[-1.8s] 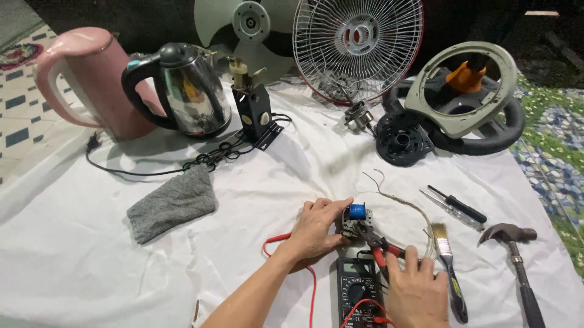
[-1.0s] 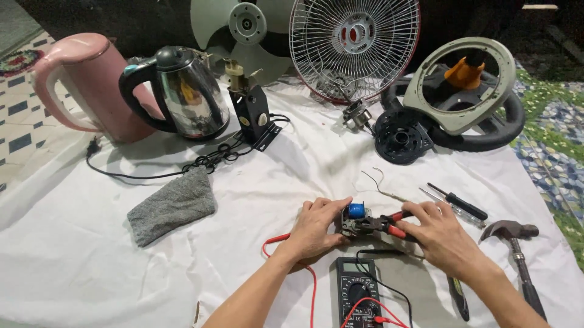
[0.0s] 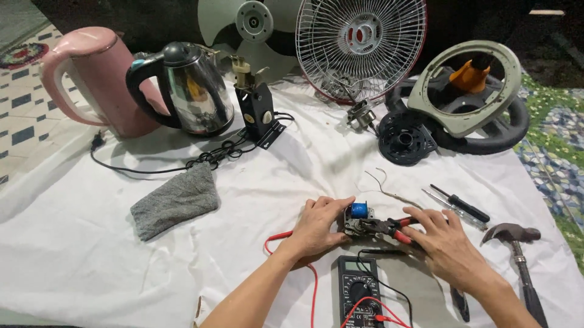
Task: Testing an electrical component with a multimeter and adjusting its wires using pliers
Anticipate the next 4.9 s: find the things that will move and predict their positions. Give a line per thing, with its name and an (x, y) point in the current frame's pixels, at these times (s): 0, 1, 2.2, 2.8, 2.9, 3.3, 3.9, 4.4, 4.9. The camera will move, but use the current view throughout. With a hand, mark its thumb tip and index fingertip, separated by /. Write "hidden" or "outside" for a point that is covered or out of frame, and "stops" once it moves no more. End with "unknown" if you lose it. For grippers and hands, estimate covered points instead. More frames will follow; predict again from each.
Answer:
red-handled pliers: (395, 228) (391, 225) (395, 224) (397, 232) (394, 240) (399, 232) (392, 221) (386, 245) (399, 228)
left hand: (345, 237)/(354, 199) (343, 238)/(353, 199) (347, 238)/(353, 199) (349, 238)/(353, 199) (349, 239)/(353, 198) (351, 238)/(353, 199) (347, 239)/(353, 199) (357, 241)/(353, 198) (349, 237)/(354, 197)
right hand: (422, 247)/(406, 232) (424, 240)/(403, 225) (439, 239)/(401, 228) (430, 247)/(408, 234) (428, 259)/(406, 243) (443, 251)/(411, 236) (438, 239)/(396, 226) (411, 277)/(398, 251) (439, 248)/(408, 232)

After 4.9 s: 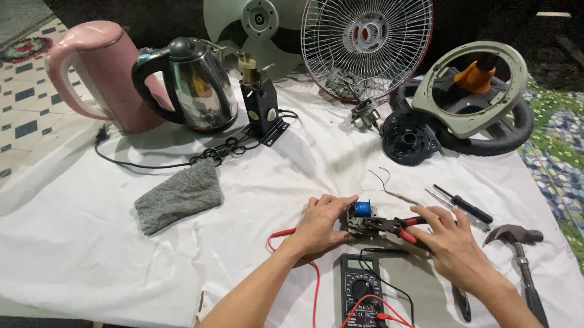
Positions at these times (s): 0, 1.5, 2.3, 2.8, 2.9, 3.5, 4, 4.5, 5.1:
red-handled pliers: (401, 228) (389, 241) (399, 229) (394, 226) (393, 234) (401, 233) (400, 228) (397, 224) (398, 221)
right hand: (442, 248)/(410, 232) (408, 270)/(402, 247) (433, 250)/(409, 233) (434, 244)/(405, 229) (413, 255)/(404, 235) (434, 264)/(413, 237) (441, 249)/(408, 234) (446, 245)/(406, 228) (440, 230)/(407, 219)

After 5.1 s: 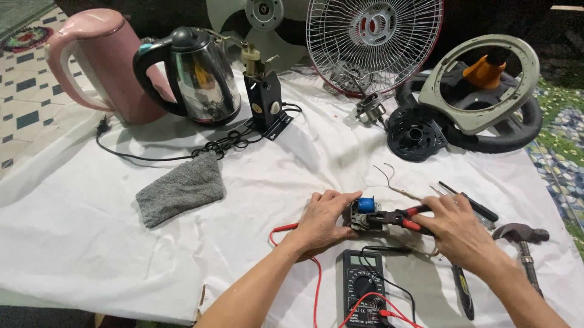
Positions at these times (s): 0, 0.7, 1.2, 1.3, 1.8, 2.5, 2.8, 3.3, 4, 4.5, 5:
red-handled pliers: (404, 218) (407, 235) (404, 219) (403, 217) (397, 238) (407, 228) (406, 225) stops
right hand: (447, 229)/(413, 217) (448, 257)/(418, 237) (451, 232)/(411, 221) (445, 228)/(408, 219) (414, 266)/(408, 243) (429, 249)/(415, 232) (453, 249)/(417, 232) (450, 247)/(415, 229) (447, 245)/(413, 229) (449, 244)/(411, 228) (444, 235)/(412, 224)

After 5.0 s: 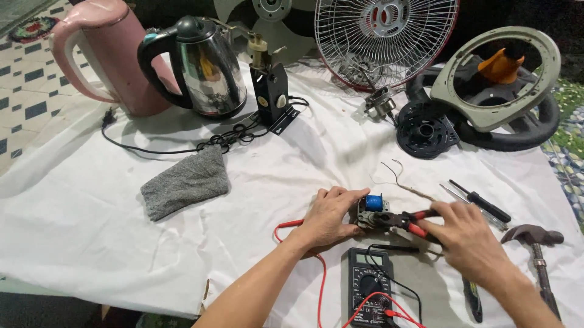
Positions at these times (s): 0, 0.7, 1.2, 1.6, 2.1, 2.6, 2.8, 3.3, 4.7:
red-handled pliers: (411, 221) (416, 230) (412, 227) (409, 220) (395, 242) (496, 240) (498, 248) (493, 258) (518, 280)
paintbrush with black handle: (470, 286) (470, 286) (470, 286) (470, 286) (470, 286) (470, 286) (470, 286) (470, 286) (462, 226)
left hand: (359, 232)/(368, 190) (369, 233)/(370, 191) (362, 231)/(369, 191) (360, 231)/(368, 191) (364, 231)/(370, 190) (361, 233)/(369, 192) (364, 233)/(370, 192) (370, 236)/(369, 193) (372, 237)/(371, 192)
right hand: (454, 236)/(420, 223) (449, 269)/(424, 240) (442, 252)/(418, 235) (454, 240)/(415, 223) (411, 279)/(410, 260) (489, 270)/(498, 249) (489, 272)/(502, 256) (487, 277)/(501, 263) (450, 214)/(439, 218)

